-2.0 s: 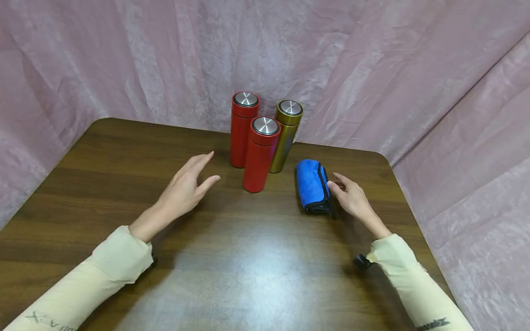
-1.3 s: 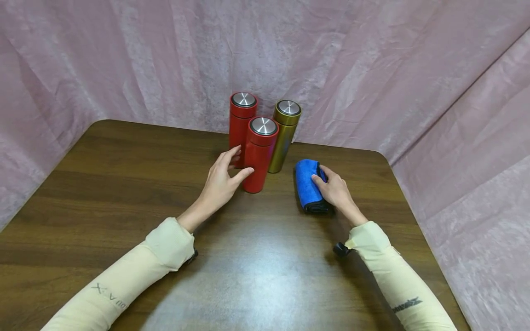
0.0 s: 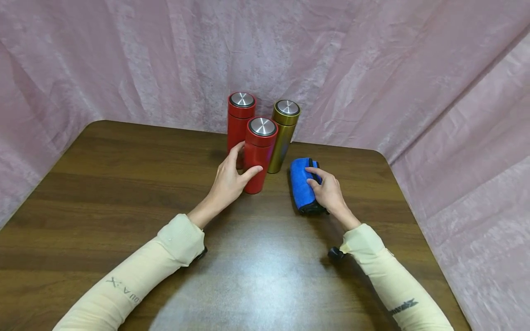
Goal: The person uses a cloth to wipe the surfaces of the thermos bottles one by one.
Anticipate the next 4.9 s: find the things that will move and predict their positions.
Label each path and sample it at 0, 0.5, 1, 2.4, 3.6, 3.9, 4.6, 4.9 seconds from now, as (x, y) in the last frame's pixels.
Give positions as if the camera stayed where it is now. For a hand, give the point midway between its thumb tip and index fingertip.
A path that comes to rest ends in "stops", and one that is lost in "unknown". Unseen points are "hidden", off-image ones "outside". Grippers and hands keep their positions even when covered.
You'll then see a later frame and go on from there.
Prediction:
red thermos bottle: (258, 156) (258, 157) (254, 167) (254, 202) stops
blue cloth with black trim: (306, 186) (312, 190) (318, 196) (328, 207) (314, 204) (305, 204) (290, 181) (294, 177)
left hand: (252, 155) (252, 155) (248, 165) (249, 202) stops
right hand: (304, 173) (312, 175) (317, 183) (325, 187) (305, 180) (296, 179) (278, 159) (282, 155)

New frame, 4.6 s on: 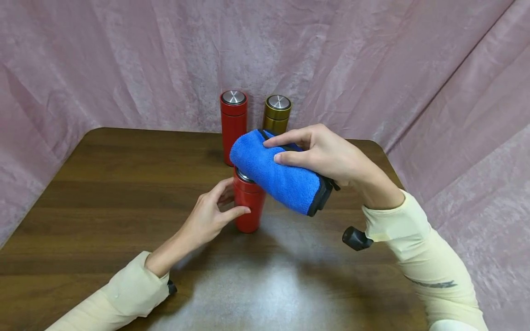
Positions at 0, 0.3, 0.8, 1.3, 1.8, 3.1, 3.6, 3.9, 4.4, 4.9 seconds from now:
blue cloth with black trim: (281, 173) (285, 169) (299, 178) (300, 190) (280, 183) (301, 179) (301, 190) (291, 190) (279, 176) (285, 161)
right hand: (269, 153) (272, 149) (287, 158) (284, 170) (267, 161) (287, 158) (285, 169) (276, 169) (264, 156) (274, 141)

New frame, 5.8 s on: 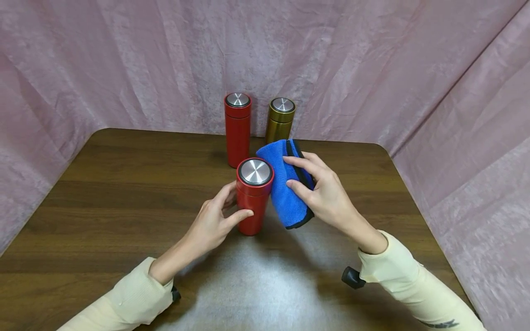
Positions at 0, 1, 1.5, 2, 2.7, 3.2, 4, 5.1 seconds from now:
blue cloth with black trim: (287, 183) (279, 217) (283, 219) (288, 206) (295, 183) (287, 195) (279, 218) (295, 204)
left hand: (247, 198) (247, 197) (247, 197) (247, 197) (247, 198) (247, 198) (247, 198) (244, 183)
right hand: (283, 171) (270, 201) (270, 200) (275, 189) (290, 170) (280, 183) (270, 203) (286, 188)

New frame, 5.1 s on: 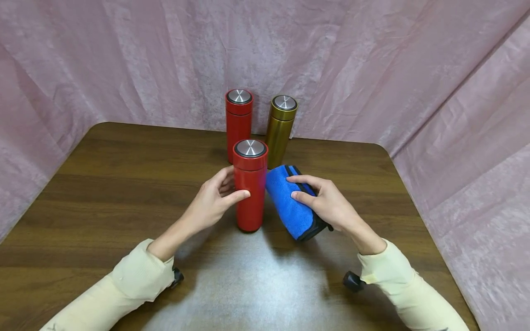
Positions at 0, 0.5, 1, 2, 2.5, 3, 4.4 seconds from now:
blue cloth with black trim: (296, 203) (301, 183) (288, 180) (275, 218) (280, 240) (286, 237) (286, 179)
right hand: (287, 186) (299, 167) (284, 171) (266, 212) (268, 232) (271, 225) (280, 171)

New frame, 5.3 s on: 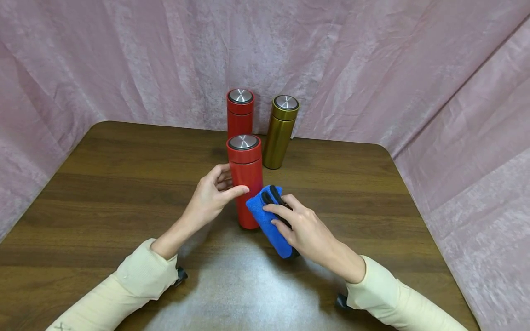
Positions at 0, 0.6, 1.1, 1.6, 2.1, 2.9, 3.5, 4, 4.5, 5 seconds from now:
red thermos bottle: (247, 182) (248, 184) (249, 184) (245, 182) (230, 172) (201, 152) (203, 156) (204, 158) (201, 157) (200, 155)
blue cloth with black trim: (274, 221) (275, 238) (278, 240) (282, 239) (288, 235) (280, 219) (273, 215) (275, 203) (265, 209) (258, 225)
left hand: (240, 177) (240, 176) (244, 179) (241, 177) (226, 168) (193, 150) (192, 149) (190, 151) (186, 152) (185, 150)
right hand: (265, 215) (265, 231) (265, 233) (271, 229) (279, 221) (280, 209) (274, 207) (277, 193) (268, 195) (259, 207)

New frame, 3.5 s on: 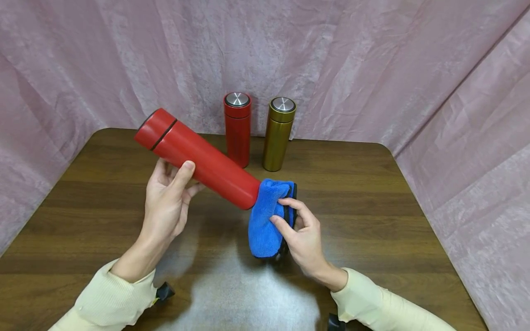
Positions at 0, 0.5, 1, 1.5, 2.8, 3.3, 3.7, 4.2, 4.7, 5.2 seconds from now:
blue cloth with black trim: (272, 218) (273, 206) (264, 212) (257, 228) (274, 216) (278, 205) (273, 204) (263, 215) (259, 230) (268, 230)
right hand: (272, 210) (276, 195) (266, 197) (257, 209) (275, 204) (278, 192) (273, 191) (264, 199) (259, 212) (269, 212)

